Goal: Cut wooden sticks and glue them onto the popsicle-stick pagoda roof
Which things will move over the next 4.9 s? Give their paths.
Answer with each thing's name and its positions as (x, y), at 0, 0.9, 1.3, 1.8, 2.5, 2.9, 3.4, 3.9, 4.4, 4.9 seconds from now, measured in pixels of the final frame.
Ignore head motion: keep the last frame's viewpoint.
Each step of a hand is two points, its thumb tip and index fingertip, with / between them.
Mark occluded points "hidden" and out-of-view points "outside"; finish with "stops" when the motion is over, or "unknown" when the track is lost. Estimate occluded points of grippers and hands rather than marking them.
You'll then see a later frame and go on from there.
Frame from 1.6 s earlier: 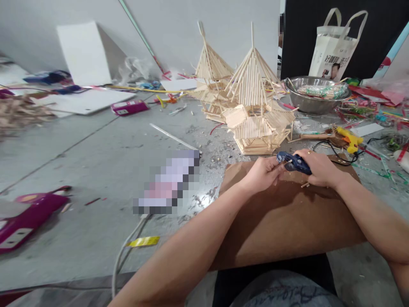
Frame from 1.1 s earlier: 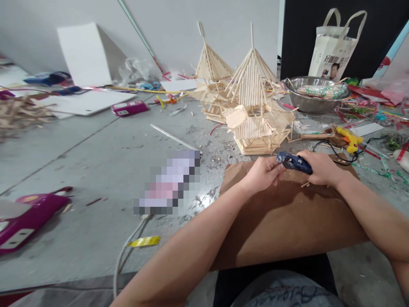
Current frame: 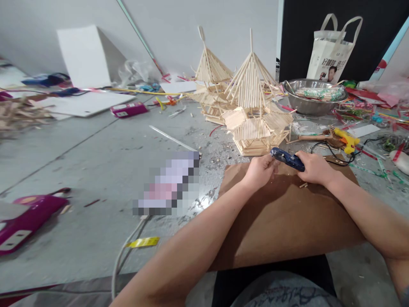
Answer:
blue-handled cutter: (291, 160) (293, 163) (293, 163) (293, 162) (302, 152) (305, 158) stops
short wooden stick: (272, 161) (277, 162) (276, 162) (274, 163) (269, 147) (260, 133) (232, 105) (235, 103) (230, 103) (233, 105)
left hand: (278, 161)/(275, 172) (271, 166)/(285, 163) (273, 165)/(283, 165) (275, 164)/(276, 173) (279, 157)/(279, 164) (264, 138)/(262, 140) (230, 105)/(236, 115) (236, 106)/(238, 112) (237, 103)/(237, 113) (234, 106)/(238, 110)
right hand: (298, 170)/(295, 161) (300, 173)/(289, 157) (300, 172)/(292, 157) (302, 171)/(294, 159) (303, 160)/(302, 146) (301, 166)/(303, 149) (306, 152)/(305, 143) (255, 93)/(252, 97) (228, 92)/(233, 97) (235, 98)/(232, 101)

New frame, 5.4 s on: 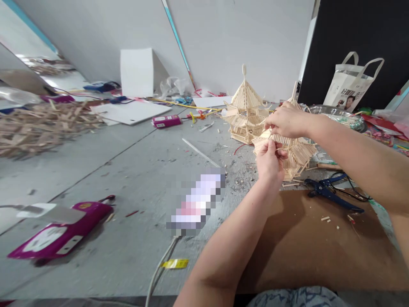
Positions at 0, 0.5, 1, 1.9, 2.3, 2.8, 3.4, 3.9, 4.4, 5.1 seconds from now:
yellow hot glue gun: hidden hidden (365, 171) (380, 160) (359, 119) (320, 106) (301, 124) (298, 124) (296, 123) (305, 119)
right hand: (272, 130)/(268, 133) (277, 118)/(270, 121) (362, 160)/(359, 158) (377, 167)/(381, 168) (354, 143)/(359, 131) (313, 131)/(317, 128) (301, 139)/(305, 129) (299, 139)/(302, 127) (299, 138)/(301, 126) (304, 135)/(308, 123)

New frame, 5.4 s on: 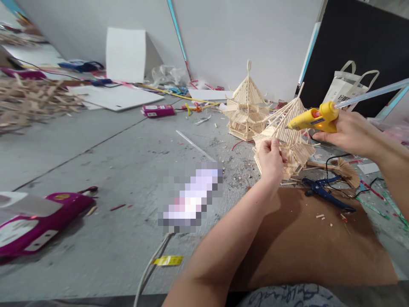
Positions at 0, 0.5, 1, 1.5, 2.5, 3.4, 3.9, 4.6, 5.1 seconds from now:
yellow hot glue gun: (316, 118) (315, 119) (307, 119) (307, 119) (308, 120) (356, 118) (357, 171) (350, 167) (347, 169)
left hand: (276, 137)/(276, 145) (276, 135)/(277, 145) (276, 134)/(277, 144) (274, 135)/(278, 143) (274, 135)/(277, 142) (274, 137)/(278, 142) (302, 159)/(305, 169) (307, 213)/(298, 211) (306, 214)/(297, 213)
right hand: (313, 134)/(314, 122) (312, 135)/(313, 126) (305, 135)/(304, 122) (304, 135)/(303, 122) (305, 136)/(302, 122) (341, 132)/(341, 133) (352, 169)/(354, 172) (347, 167)/(352, 175) (353, 168)/(362, 173)

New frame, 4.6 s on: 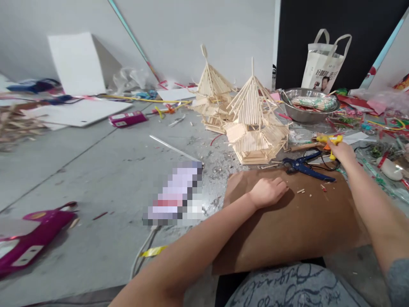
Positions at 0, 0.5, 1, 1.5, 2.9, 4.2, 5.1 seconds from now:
yellow hot glue gun: (331, 142) (328, 144) (322, 142) stops
thin wooden stick: hidden hidden (289, 184) (273, 163) (246, 128) (249, 130) (253, 129)
left hand: (287, 190)/(280, 190) (286, 192)/(280, 192) (283, 184)/(282, 189) (266, 163)/(270, 168) (234, 123)/(236, 129) stops
right hand: (327, 141)/(334, 149) (333, 142)/(342, 145) (297, 191)/(297, 193) (288, 173)/(274, 169) (255, 126)/(255, 127) (259, 130)/(258, 132) (267, 129)/(267, 129)

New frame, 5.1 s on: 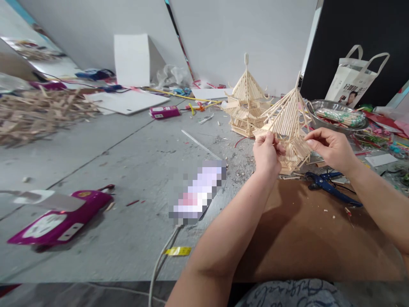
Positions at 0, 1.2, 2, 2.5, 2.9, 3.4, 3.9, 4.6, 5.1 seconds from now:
left hand: (273, 130)/(272, 138) (274, 130)/(272, 137) (272, 129)/(272, 137) (273, 130)/(273, 138) (274, 130)/(272, 138) (281, 133)/(281, 145) (294, 139)/(295, 149) (299, 134)/(298, 145) (300, 137)/(298, 146)
right hand: (307, 143)/(305, 142) (308, 146)/(305, 145) (309, 148)/(306, 147) (308, 148)/(306, 148) (307, 142)/(306, 141) (299, 139)/(300, 139) (295, 137)/(297, 138) stops

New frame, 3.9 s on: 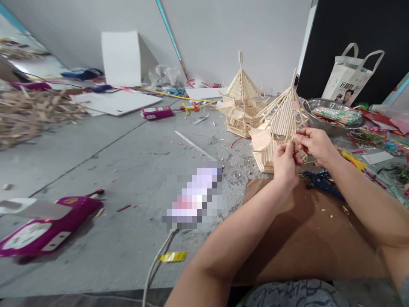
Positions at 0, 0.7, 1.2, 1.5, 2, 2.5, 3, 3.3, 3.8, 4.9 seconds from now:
blue-handled cutter: (320, 181) (320, 181) (320, 181) (320, 181) (320, 181) (320, 181) (320, 181) (320, 181) (320, 181) (362, 162)
thin wooden stick: (293, 139) (293, 138) (294, 138) (293, 137) (293, 137) (293, 137) (292, 139) (309, 150) (304, 190) (296, 182)
left hand: (291, 138)/(292, 149) (295, 134)/(295, 145) (297, 137)/(295, 146) (296, 138)/(294, 147) (297, 137)/(294, 147) (297, 137)/(294, 147) (295, 139)/(292, 148) (308, 155)/(306, 160) (303, 194)/(302, 196) (296, 187)/(294, 190)
right hand: (292, 136)/(294, 138) (290, 134)/(295, 141) (291, 133)/(295, 140) (290, 132)/(295, 140) (292, 134)/(296, 139) (293, 134)/(296, 139) (296, 133)/(299, 140) (339, 146)/(337, 148) (356, 167)/(355, 169) (345, 170)/(345, 168)

